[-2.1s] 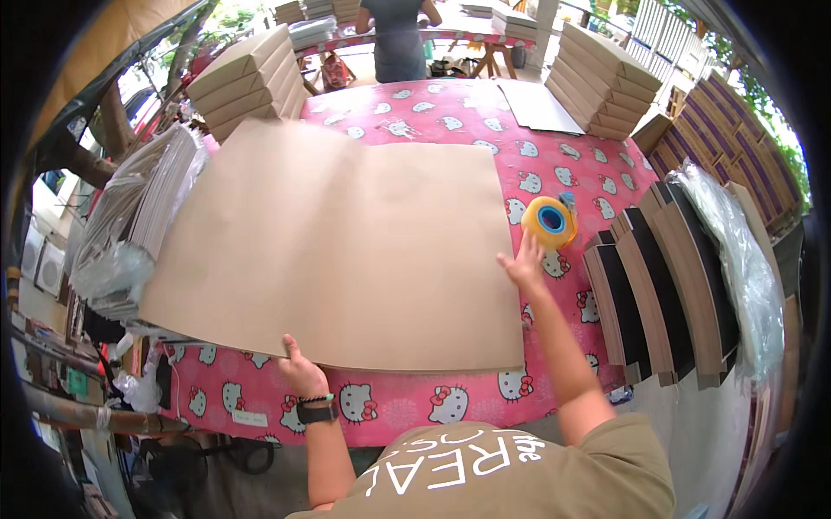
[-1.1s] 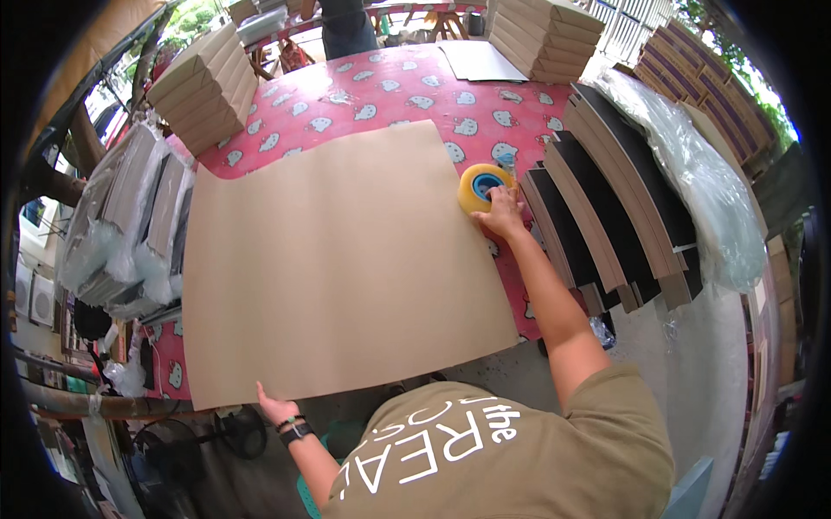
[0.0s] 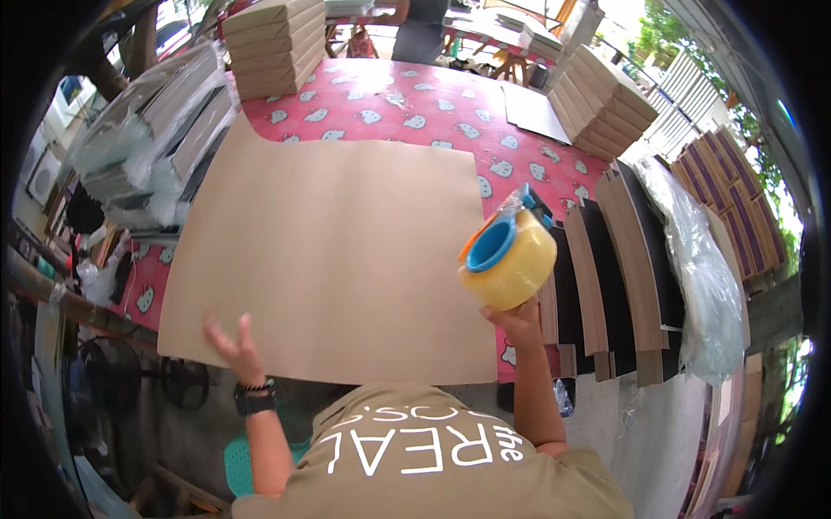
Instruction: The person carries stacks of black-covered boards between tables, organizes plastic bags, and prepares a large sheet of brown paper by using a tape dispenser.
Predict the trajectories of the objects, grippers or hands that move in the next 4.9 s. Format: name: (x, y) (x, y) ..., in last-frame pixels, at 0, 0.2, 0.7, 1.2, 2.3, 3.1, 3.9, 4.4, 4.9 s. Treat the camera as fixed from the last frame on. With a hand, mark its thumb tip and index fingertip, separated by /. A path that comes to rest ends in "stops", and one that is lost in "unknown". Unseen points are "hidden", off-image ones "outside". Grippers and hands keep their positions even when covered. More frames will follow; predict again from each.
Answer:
blue tape dispenser with tape roll: (509, 253) (422, 272) (373, 295) (356, 315) (333, 359) (406, 374) (409, 371) (430, 336) (441, 321)
crumpled clear tape scrap: hidden hidden hidden hidden (433, 281) (510, 408) (526, 367) (528, 370) (533, 370)
left hand: (244, 318)/(225, 306) (394, 310)/(385, 277) (374, 338)/(362, 317) (364, 362)/(348, 340) (318, 365)/(317, 364) (378, 370)/(373, 363) (386, 361)/(377, 356) (412, 331)/(406, 325) (417, 343)/(437, 313)
right hand: (486, 306)/(490, 274) (416, 334)/(412, 303) (421, 290)/(428, 271) (382, 282)/(388, 279) (438, 273)/(440, 272) (516, 405)/(516, 405) (528, 372)/(534, 371) stops

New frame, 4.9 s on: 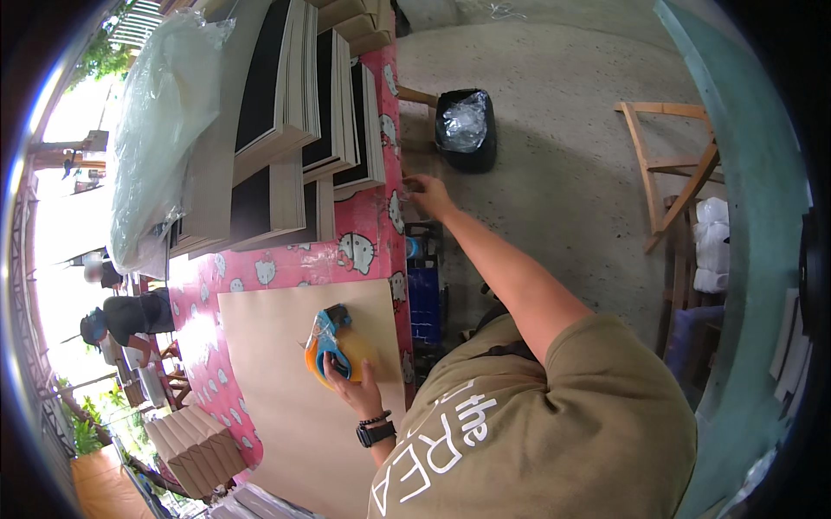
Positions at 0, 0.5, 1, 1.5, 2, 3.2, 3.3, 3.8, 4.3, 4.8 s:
crumpled clear tape scrap: (406, 188) (409, 198) (424, 247) (413, 215) (407, 231) (402, 228) (402, 225) (407, 220) stops
left hand: (364, 363)/(329, 353) (370, 356)/(331, 348) (375, 357)/(335, 347) (377, 354)/(337, 342) (374, 357)/(337, 345) (370, 358)/(337, 347) (370, 357)/(337, 346) (371, 358)/(337, 346) (372, 357)/(337, 346) (381, 334)/(349, 323)
right hand: (409, 195)/(407, 185) (413, 204)/(410, 197) (428, 261)/(427, 247) (413, 223)/(411, 201) (406, 235)/(408, 224) (405, 234)/(404, 224) (406, 225)/(408, 217) (414, 231)/(410, 216) (406, 220)/(407, 224) (405, 218)/(404, 221)

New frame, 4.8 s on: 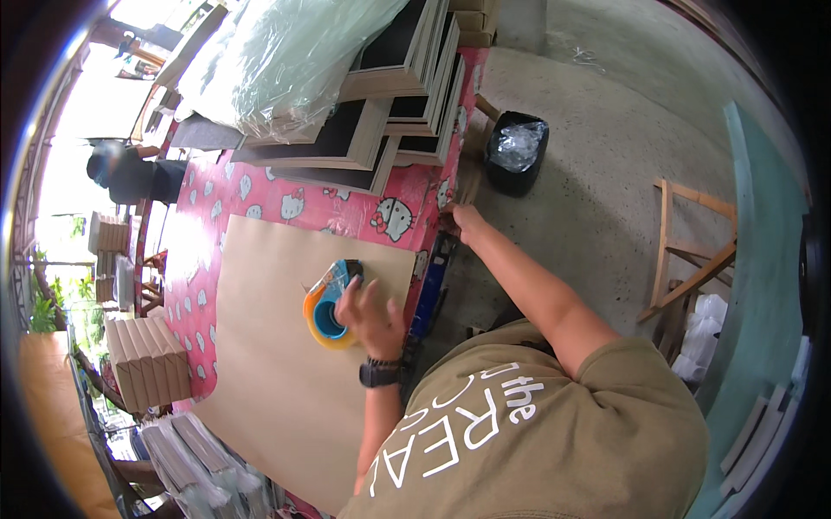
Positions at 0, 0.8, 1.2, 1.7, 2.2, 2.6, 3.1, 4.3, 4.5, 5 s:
crumpled clear tape scrap: (448, 214) (446, 221) (446, 223) (459, 206) (526, 139) (507, 161) (504, 201) (520, 196) (535, 208) (544, 187)
left hand: (391, 302)/(367, 279) (433, 226)/(413, 192) (433, 226)/(413, 192) (439, 224)/(413, 193) (436, 224)/(413, 192) (465, 216)/(443, 186) (511, 209)/(509, 196) (522, 205)/(530, 187) (520, 203)/(543, 197) (527, 154)/(550, 163)
right hand: (442, 206)/(440, 209) (442, 214)/(443, 212) (444, 214)/(443, 213) (465, 193)/(456, 197) (543, 131)/(541, 132) (523, 172)/(519, 175) (506, 203)/(505, 198) (523, 204)/(519, 197) (545, 204)/(544, 202) (543, 206)/(546, 181)

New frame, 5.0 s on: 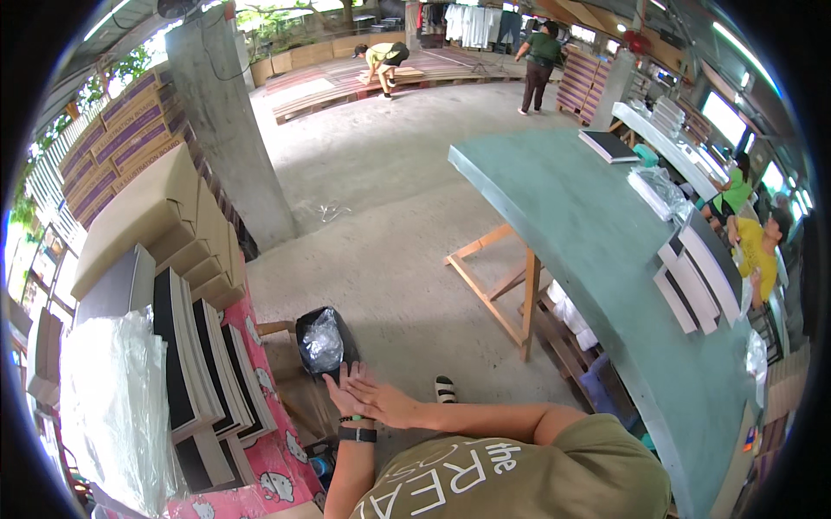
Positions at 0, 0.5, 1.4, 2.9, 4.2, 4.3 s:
crumpled clear tape scrap: (352, 388) (401, 299) (333, 307) (301, 341) (319, 357) (320, 356)
left hand: (322, 374)/(345, 360) (393, 302)/(393, 293) (308, 299)/(326, 292) (309, 336)/(304, 338) (323, 352)/(326, 357) (323, 352)/(326, 356)
right hand: (360, 406)/(348, 386) (382, 293)/(373, 295) (337, 307)/(332, 302) (348, 277)/(346, 286) (431, 322)/(436, 323) (429, 322)/(435, 323)

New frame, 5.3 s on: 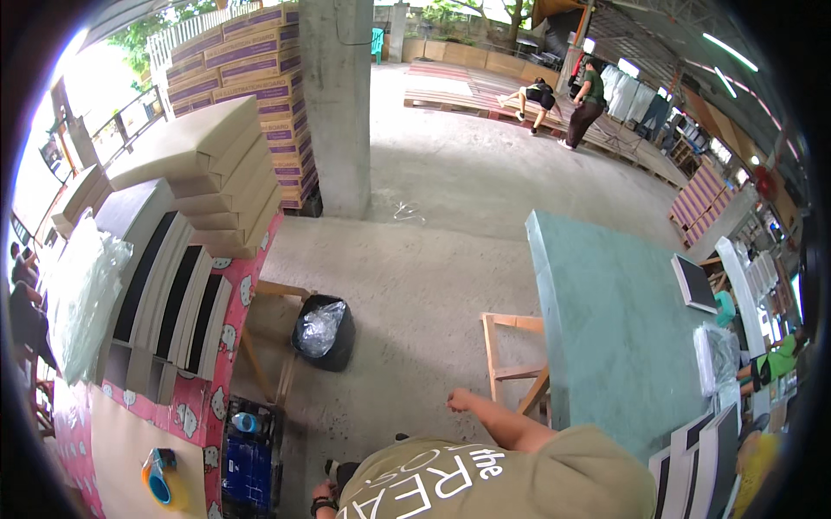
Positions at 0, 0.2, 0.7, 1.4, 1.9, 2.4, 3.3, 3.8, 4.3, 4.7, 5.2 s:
blue tape dispenser with tape roll: (164, 480) (164, 480) (164, 480) (164, 480) (164, 480) (164, 480) (165, 481) (156, 488) outside stops
left hand: (328, 476)/(330, 480) (321, 473)/(322, 473) outside outside (276, 512)/(282, 513) outside (184, 504)/(168, 494) (162, 515)/(160, 501) outside outside outside
right hand: (445, 406)/(448, 408) (426, 416)/(430, 417) (349, 468)/(351, 465) (333, 454)/(338, 452) (318, 435)/(322, 434) (318, 449)/(322, 448) (206, 501)/(207, 493) (160, 470)/(160, 464) (167, 502)/(163, 495) stops

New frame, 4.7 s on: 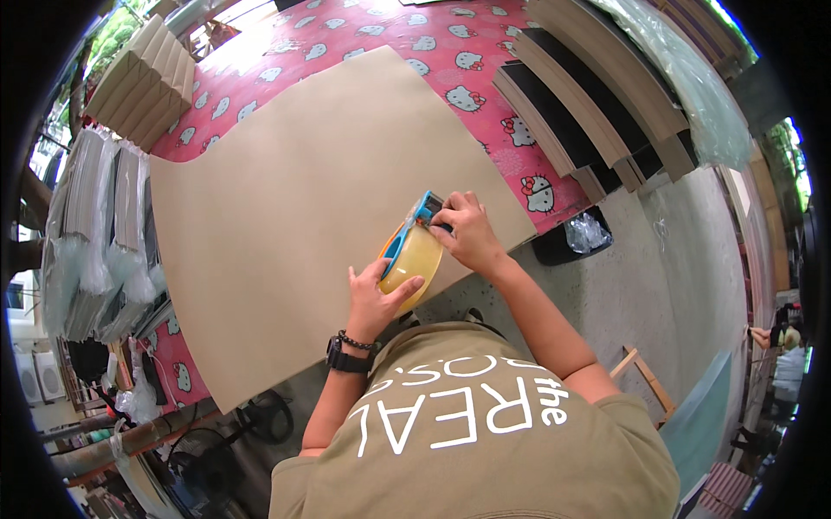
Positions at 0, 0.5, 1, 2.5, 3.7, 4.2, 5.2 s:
blue tape dispenser with tape roll: (412, 254) (413, 254) (415, 260) (396, 279) (268, 270) (294, 240) (294, 240)
clear tape strip: hidden hidden (448, 209) (458, 212) (512, 188) (447, 231) (359, 235)
left hand: (415, 280)/(398, 269) (412, 271)/(400, 267) (416, 291)/(393, 281) (384, 297)/(371, 296) (206, 328)/(227, 282) (387, 236)/(363, 205) (346, 230)/(369, 221)
right hand: (434, 231)/(437, 225) (431, 224)/(438, 221) (447, 207)/(456, 205) (464, 189)/(471, 174) (515, 171)/(518, 165) (473, 207)/(475, 188) (370, 290)/(357, 229)

